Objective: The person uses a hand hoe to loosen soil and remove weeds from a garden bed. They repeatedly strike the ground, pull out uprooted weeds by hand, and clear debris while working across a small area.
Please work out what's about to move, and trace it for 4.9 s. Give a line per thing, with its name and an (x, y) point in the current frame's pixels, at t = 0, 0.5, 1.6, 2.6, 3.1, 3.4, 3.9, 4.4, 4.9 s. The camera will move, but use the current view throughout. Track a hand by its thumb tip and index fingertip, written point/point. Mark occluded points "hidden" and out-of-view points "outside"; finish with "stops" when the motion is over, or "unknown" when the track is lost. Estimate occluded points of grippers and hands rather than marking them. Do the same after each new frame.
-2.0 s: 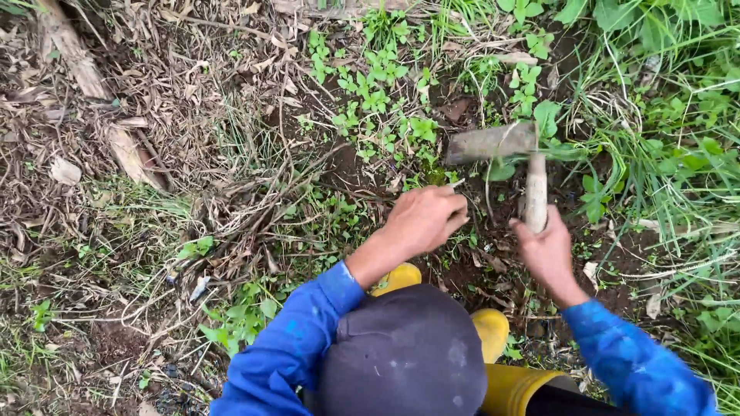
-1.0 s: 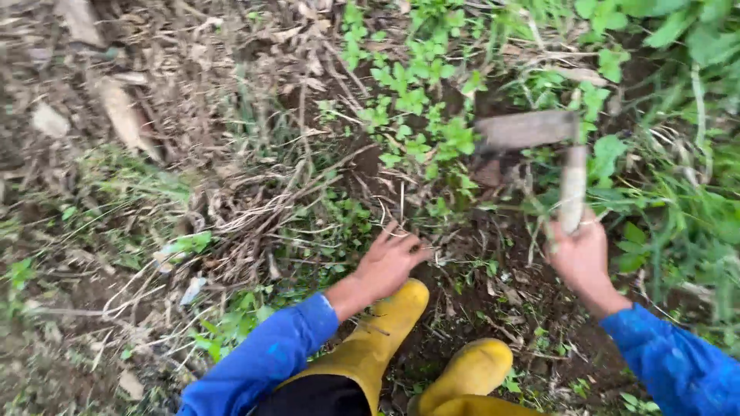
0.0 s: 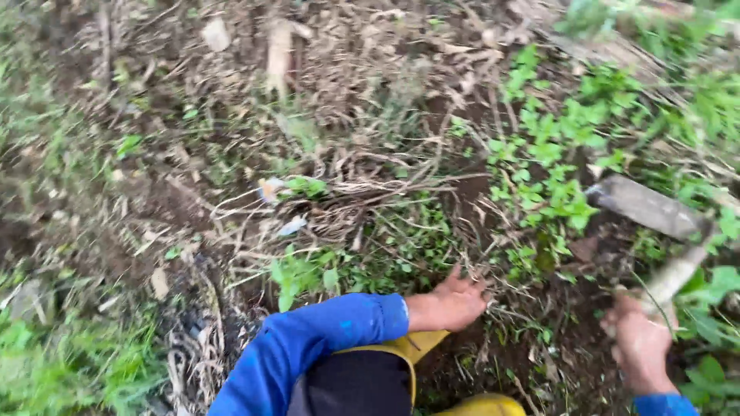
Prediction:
hand hoe with wooden handle: (689, 257) (675, 260) (657, 238) (585, 301) (647, 277) (582, 302) (578, 255) (599, 216) (577, 231)
clump of small weeds: (567, 206) (567, 206) (567, 206) (543, 267) (544, 266) (526, 280) (513, 271) stops
left hand: (462, 301)/(487, 293) (469, 310)/(487, 294) (467, 324)/(486, 295) (497, 311)/(490, 308) (509, 302)/(509, 301) (493, 319)/(495, 315) (471, 328)/(485, 311) stops
right hand: (617, 293)/(618, 296) (610, 296)/(613, 300) (607, 279)/(612, 274) (556, 361)/(563, 359) (595, 314)/(599, 316) (557, 353)/(560, 350) (557, 300)/(564, 302) (568, 264)/(571, 255) (563, 288)/(569, 279)

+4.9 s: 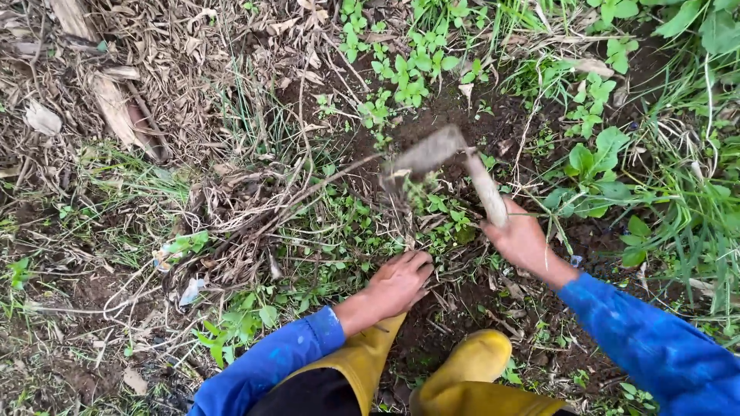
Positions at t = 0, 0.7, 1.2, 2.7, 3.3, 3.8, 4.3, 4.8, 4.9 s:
hand hoe with wooden handle: (475, 165) (484, 177) (501, 195) (599, 271) (644, 281) (651, 280) stops
clump of small weeds: (442, 220) (442, 220) (442, 220) (442, 220) (442, 220) (459, 204) (463, 185) (452, 200) (451, 199)
thin pale dry vine: (527, 125) (527, 125) (527, 125) (527, 125) (527, 125) (527, 125) (491, 143) (488, 151) (488, 150)
left hand: (420, 296)/(427, 274) (420, 297)/(427, 273) (420, 297)/(428, 273) (441, 288)/(467, 287) (455, 265)/(508, 276) (468, 270)/(512, 251) (442, 234)/(463, 181) (438, 266)/(447, 204) (428, 259)/(442, 211)
right hand: (483, 226)/(487, 213) (489, 234)/(496, 219) (500, 255)/(500, 245) (553, 317)/(557, 318) (582, 320)/(587, 318) (592, 321)/(602, 318) (592, 321)/(609, 316) stops

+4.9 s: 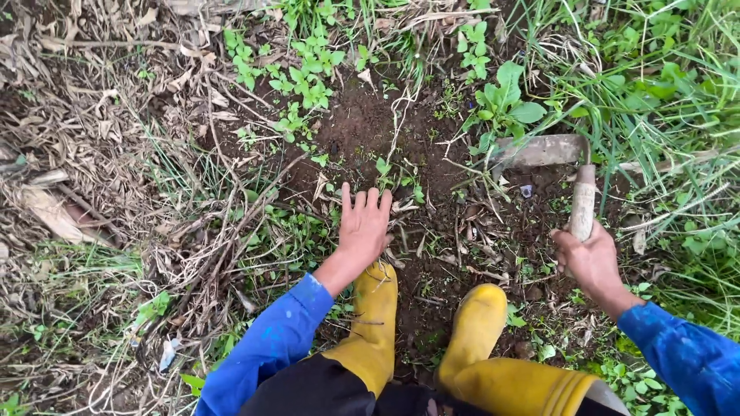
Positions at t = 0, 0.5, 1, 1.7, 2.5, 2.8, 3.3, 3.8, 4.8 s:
hand hoe with wooden handle: (585, 177) (586, 179) (589, 178) (587, 184) (614, 167) (592, 157) (579, 136) (617, 126) (621, 126)
broad-leaved green weed: (503, 106) (503, 106) (503, 106) (503, 106) (471, 109) (460, 117) (452, 134) (448, 139) (448, 139)
clump of small weeds: (393, 179) (390, 187) (329, 216) hidden hidden hidden hidden hidden hidden
thin pale dry vine: (398, 121) (400, 132) (380, 160) (386, 153) (411, 127) stops
left hand: (390, 240)/(384, 192) (370, 244)/(374, 213) (330, 262)/(326, 235) (334, 224)/(339, 210) (463, 127)/(463, 125) (451, 136)/(450, 135) (446, 142)/(444, 142) (446, 144)/(442, 145) (440, 144)/(439, 146)
right hand: (557, 236)/(569, 223) (560, 235)/(570, 225) (562, 235)/(569, 233) (563, 239)/(570, 233) (562, 211)/(571, 212) (548, 202)/(557, 199) (541, 191)/(554, 189) (554, 177)/(567, 175) (566, 187)/(578, 180)

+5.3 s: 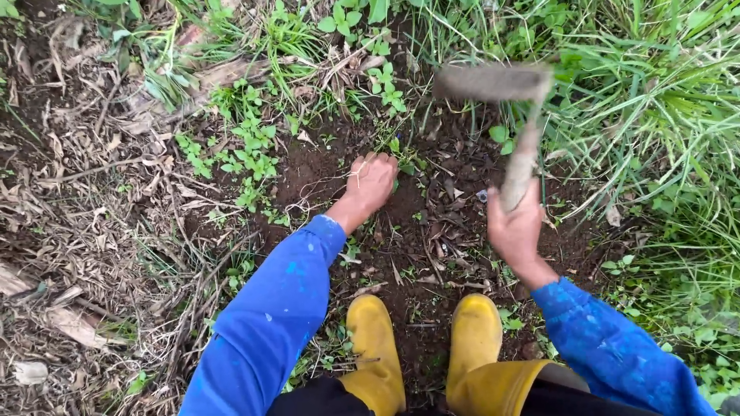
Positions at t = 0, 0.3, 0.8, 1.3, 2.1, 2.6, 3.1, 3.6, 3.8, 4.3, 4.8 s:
hand hoe with wooden handle: (530, 133) (540, 121) (488, 126) (474, 136) (515, 128) (489, 142) (471, 152) (523, 134) (524, 119) (525, 95) (493, 104)
broad-leaved green weed: (397, 166) (395, 164) (395, 165) (396, 166) (394, 174) (369, 201) (384, 176) (422, 134) (424, 131) (408, 136) (397, 160)
left hand: (384, 176)/(387, 176) (382, 173)/(383, 174) (382, 179)/(383, 179) (385, 181)/(382, 184) (385, 185)/(373, 188) (362, 195)/(356, 198) (376, 187)/(371, 188) (416, 136)/(418, 87) (419, 134)/(403, 113) (401, 137)/(398, 140) (388, 161)/(384, 163)
right hand: (494, 195)/(501, 186) (498, 185)/(511, 180) (480, 191)/(491, 179) (474, 201)/(484, 188) (488, 194)/(498, 186) (476, 209)/(486, 202) (475, 214)/(483, 204) (494, 190)/(505, 186) (493, 176)/(504, 172) (487, 161)/(496, 152) (470, 169)/(480, 162)

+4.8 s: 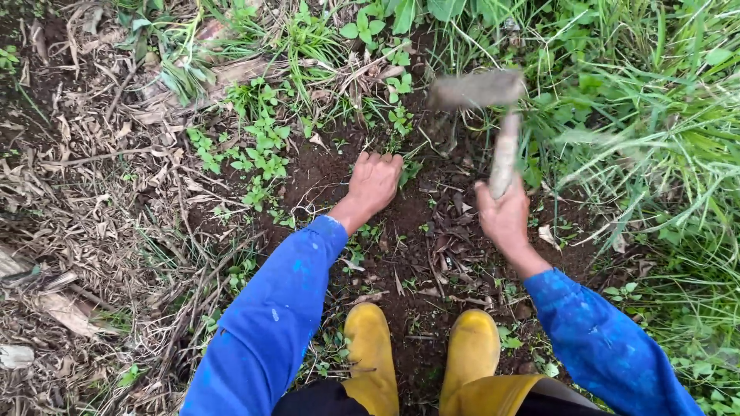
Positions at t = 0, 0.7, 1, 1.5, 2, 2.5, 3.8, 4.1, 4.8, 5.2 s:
hand hoe with wooden handle: (509, 125) (505, 106) (503, 111) (498, 106) (456, 137) (478, 156) (500, 189) (540, 193) (564, 214) (552, 208)
broad-leaved green weed: (406, 171) (397, 192) (397, 191) (398, 192) (396, 194) (401, 191) (402, 201) (416, 234) (447, 238) (446, 267)
left hand: (397, 171)/(393, 173) (381, 193)/(381, 194) (381, 193)/(381, 194) (380, 198)/(383, 199) (378, 196)/(380, 197) (392, 197)/(388, 197) (395, 219)/(393, 181) (396, 237)/(403, 228) (426, 251)/(448, 215) (423, 266)/(457, 238)
right hand: (481, 186)/(491, 180) (466, 175)/(476, 166) (467, 174)/(479, 167) (461, 166)/(470, 154) (451, 193)/(460, 180) (465, 211)/(469, 206) (480, 244)/(486, 242) (503, 243)/(509, 243) (522, 256)/(528, 254) (511, 255)/(519, 255)

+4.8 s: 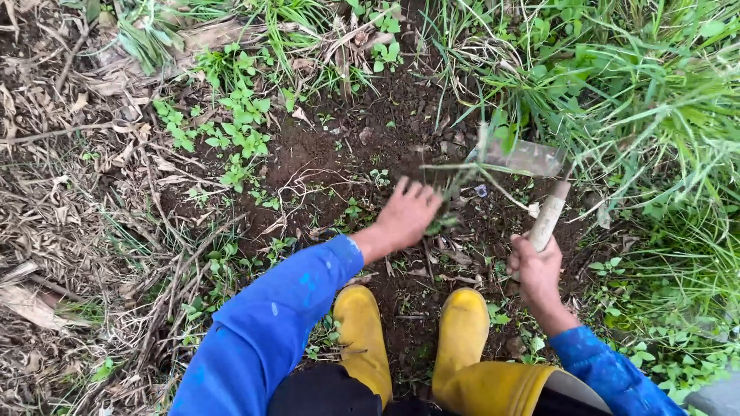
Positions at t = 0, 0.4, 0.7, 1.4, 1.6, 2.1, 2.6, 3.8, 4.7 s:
hand hoe with wooden handle: (558, 192) (547, 187) (507, 205) (499, 188) (499, 185) (500, 182) (498, 58) (442, 92) (441, 48)
broad-leaved green weed: (439, 220) (439, 249) (423, 230) (350, 109) (340, 106) (301, 94) (302, 154) (305, 196) (305, 201)
bunch of dry husks and stalks: (356, 45) (356, 45) (356, 45) (356, 45) (356, 45) (356, 43) (350, 84) (347, 104) (347, 104)
left hand: (418, 233)/(441, 196) (415, 248)/(450, 219) (397, 225)/(413, 214) (361, 128)/(352, 107) (356, 117)/(342, 100) (368, 82)/(353, 7) (344, 121)/(351, 111) (340, 219)/(363, 188) (345, 224)/(362, 194)
right hand: (516, 236)/(522, 234) (505, 235)/(514, 235) (484, 259)/(490, 258) (477, 241)/(484, 241) (477, 240)/(484, 239) (478, 235)/(486, 231) (462, 126)/(469, 122) (433, 153)/(437, 149) (418, 118)/(421, 113)

